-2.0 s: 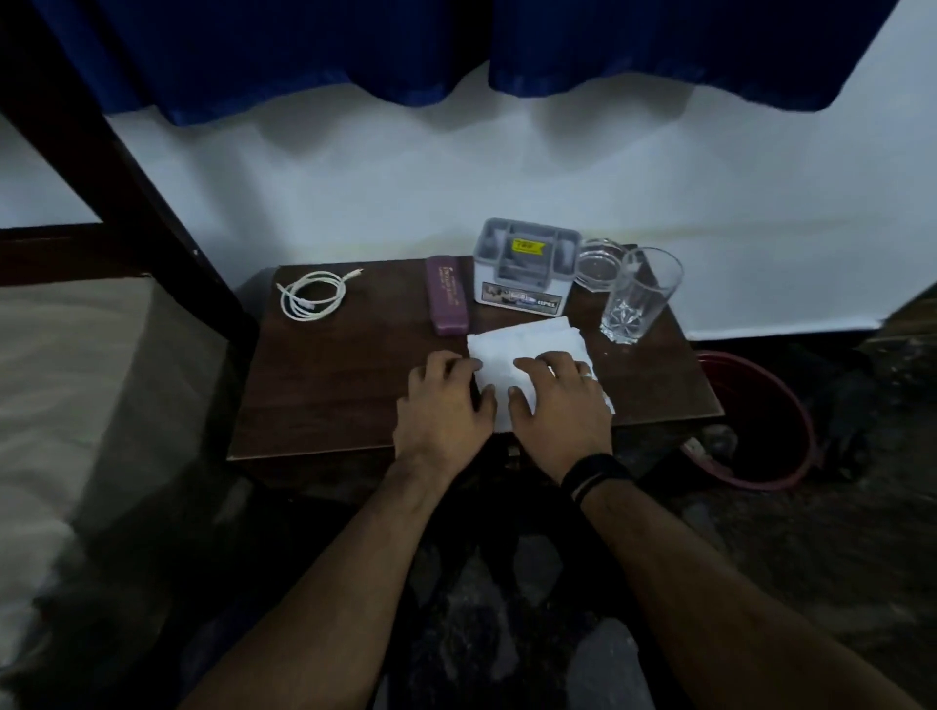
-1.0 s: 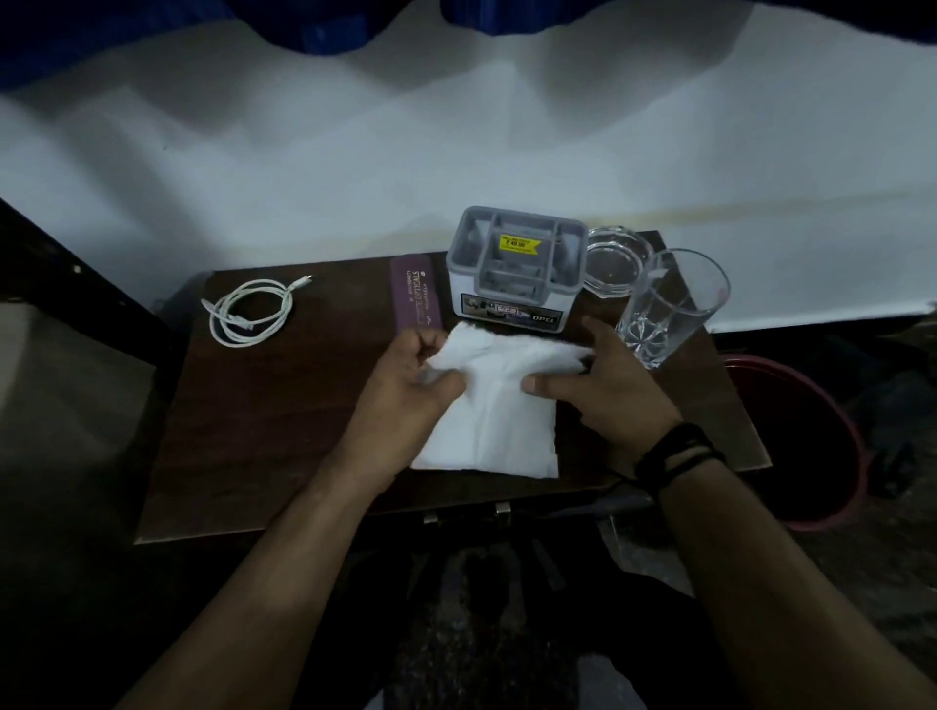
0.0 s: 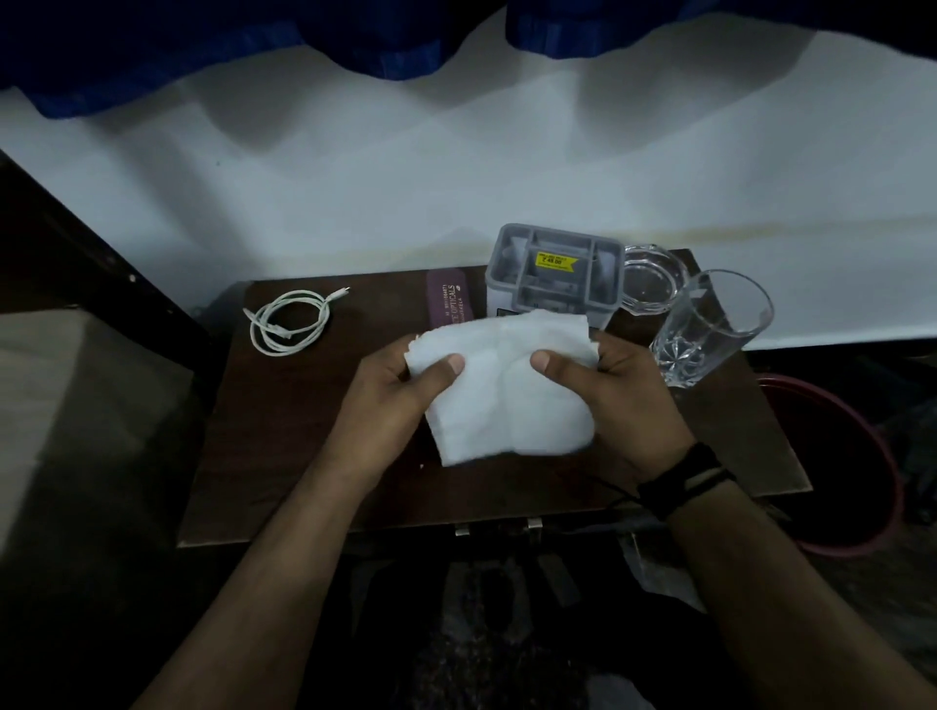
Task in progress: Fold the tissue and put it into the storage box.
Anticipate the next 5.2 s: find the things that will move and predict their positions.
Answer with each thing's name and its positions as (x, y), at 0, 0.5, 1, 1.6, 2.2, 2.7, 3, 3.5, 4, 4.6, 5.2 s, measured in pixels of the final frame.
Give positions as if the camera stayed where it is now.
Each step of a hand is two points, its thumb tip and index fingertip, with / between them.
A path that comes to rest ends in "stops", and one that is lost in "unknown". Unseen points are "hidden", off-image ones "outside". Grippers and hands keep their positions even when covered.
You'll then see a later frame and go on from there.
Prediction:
white paper tissue: (504, 386) (526, 436) (526, 437) (528, 437) (528, 437) (518, 450) (513, 452) (526, 440) (520, 422) (512, 377) (508, 360)
left hand: (456, 360)/(463, 344) (465, 407)/(458, 394) (464, 407)/(442, 379) (464, 413)/(469, 392) (467, 413)/(489, 401) (487, 356)/(501, 398) (495, 377)/(476, 394) (473, 401)/(451, 394) (480, 389)/(504, 382) (490, 376)/(493, 355) (486, 373)/(481, 343)
right hand: (542, 361)/(534, 338) (551, 408)/(572, 381) (570, 401)/(583, 370) (577, 396)/(571, 374) (574, 398)/(575, 409) (486, 406)/(503, 402) (506, 425)/(504, 416) (564, 409)/(588, 400) (543, 388)/(565, 350) (529, 388)/(531, 347) (531, 386)/(528, 344)

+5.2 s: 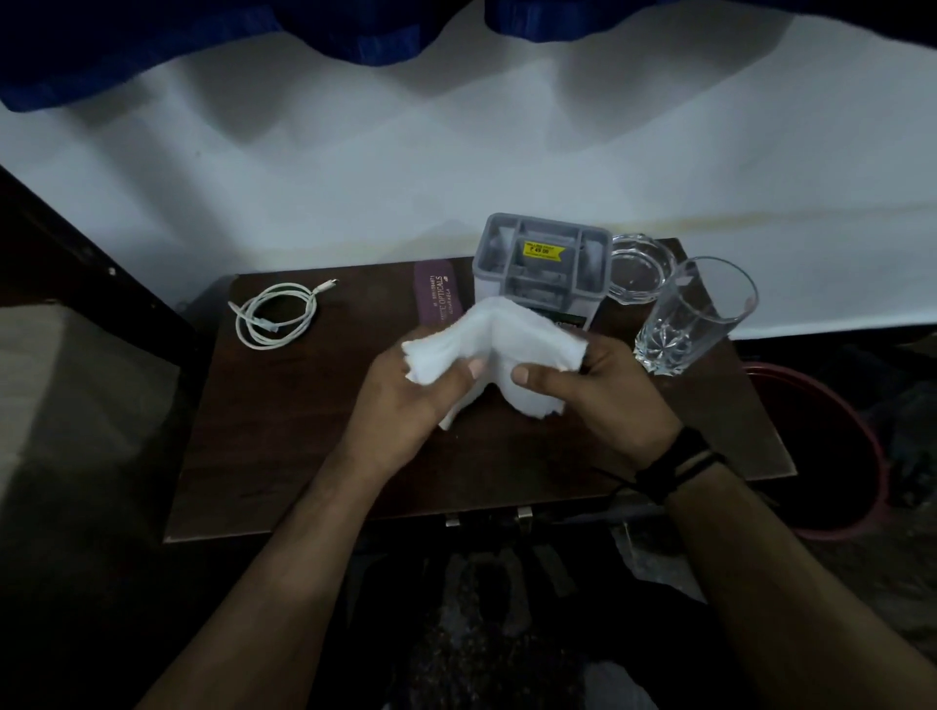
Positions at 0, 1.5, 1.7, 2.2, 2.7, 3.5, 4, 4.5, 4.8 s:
white paper tissue: (495, 348) (508, 352) (504, 356) (509, 365) (479, 375) (487, 379) (484, 370) (490, 379) (507, 368)
left hand: (473, 362)/(468, 332) (474, 359)/(480, 336) (479, 376)/(477, 345) (488, 358)/(491, 338) (462, 314)/(508, 357) (490, 360)/(495, 346) (477, 361)/(486, 337) (469, 318)/(490, 339) (492, 355)/(493, 345)
right hand: (518, 375)/(515, 332) (532, 361)/(530, 328) (518, 376)/(523, 333) (525, 357)/(520, 339) (458, 394)/(473, 351) (505, 378)/(499, 368) (504, 374)/(488, 339) (523, 356)/(506, 359) (512, 358)/(535, 319)

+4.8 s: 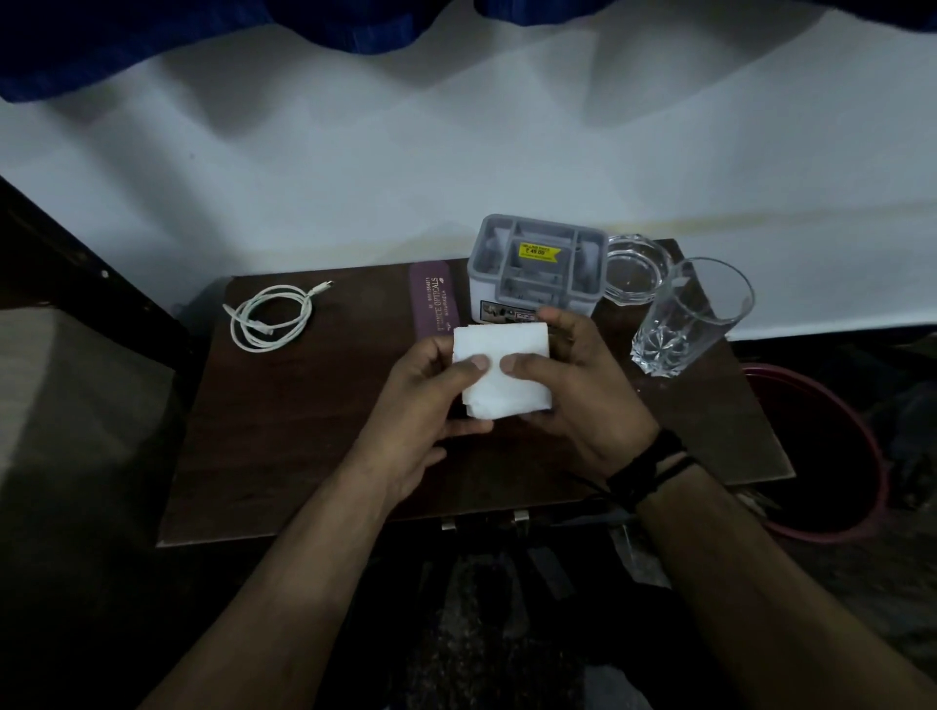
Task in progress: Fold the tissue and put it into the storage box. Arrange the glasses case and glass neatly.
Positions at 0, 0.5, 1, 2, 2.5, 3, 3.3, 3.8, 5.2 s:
white paper tissue: (502, 370) (490, 347) (531, 311) (561, 214) (561, 217) (567, 227) (561, 234) (561, 237) (540, 233)
left hand: (487, 357)/(488, 347) (478, 357)/(471, 332) (522, 296)/(539, 267) (559, 194)/(565, 192) (563, 197)/(567, 195) (551, 212)/(567, 188) (549, 215)/(557, 214) (545, 222)/(554, 218) (461, 364)/(423, 320)
right hand: (507, 360)/(530, 320) (504, 355)/(498, 339) (542, 314)/(536, 307) (581, 297)/(582, 283) (583, 295)/(580, 283) (581, 296)/(579, 284) (582, 296)/(579, 284) (584, 298)/(576, 288) (477, 372)/(475, 358)

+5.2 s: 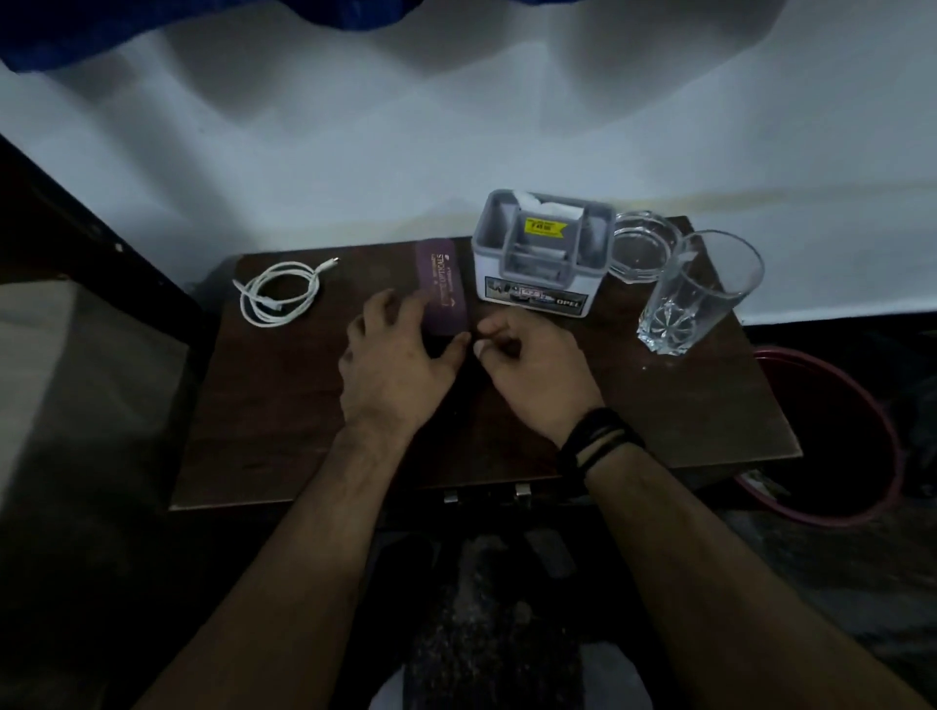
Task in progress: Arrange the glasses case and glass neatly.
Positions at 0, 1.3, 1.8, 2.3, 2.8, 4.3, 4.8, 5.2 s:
purple glasses case: (441, 285) (461, 321) (463, 315) (471, 319) (474, 321) (441, 292) stops
left hand: (464, 338)/(427, 294) (453, 362)/(427, 339) (456, 340)/(444, 314) (461, 351)/(460, 323) (461, 355)/(464, 316) (435, 351)/(423, 312) (485, 338)/(478, 312) (660, 351)/(646, 311)
right hand: (480, 345)/(478, 332) (468, 323)/(469, 311) (449, 330)/(447, 326) (454, 317)/(458, 330) (456, 316)/(461, 337) (442, 344)/(436, 327) (515, 345)/(522, 313) (679, 346)/(721, 325)

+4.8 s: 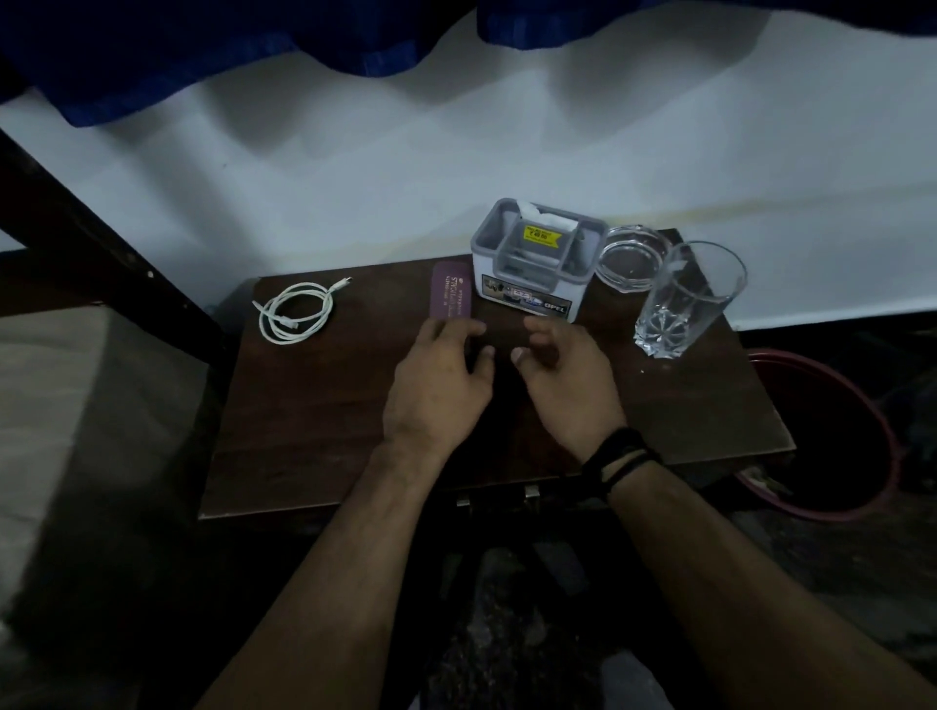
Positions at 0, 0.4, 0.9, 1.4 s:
clear drinking glass: (688, 300) (688, 300) (687, 295) (696, 184)
left hand: (490, 348)/(483, 325) (653, 354)/(638, 317) (656, 347)/(662, 280) (707, 162)/(669, 172)
right hand: (518, 354)/(524, 324) (671, 349)/(708, 328) (660, 322)/(700, 288) (654, 222)/(706, 194)

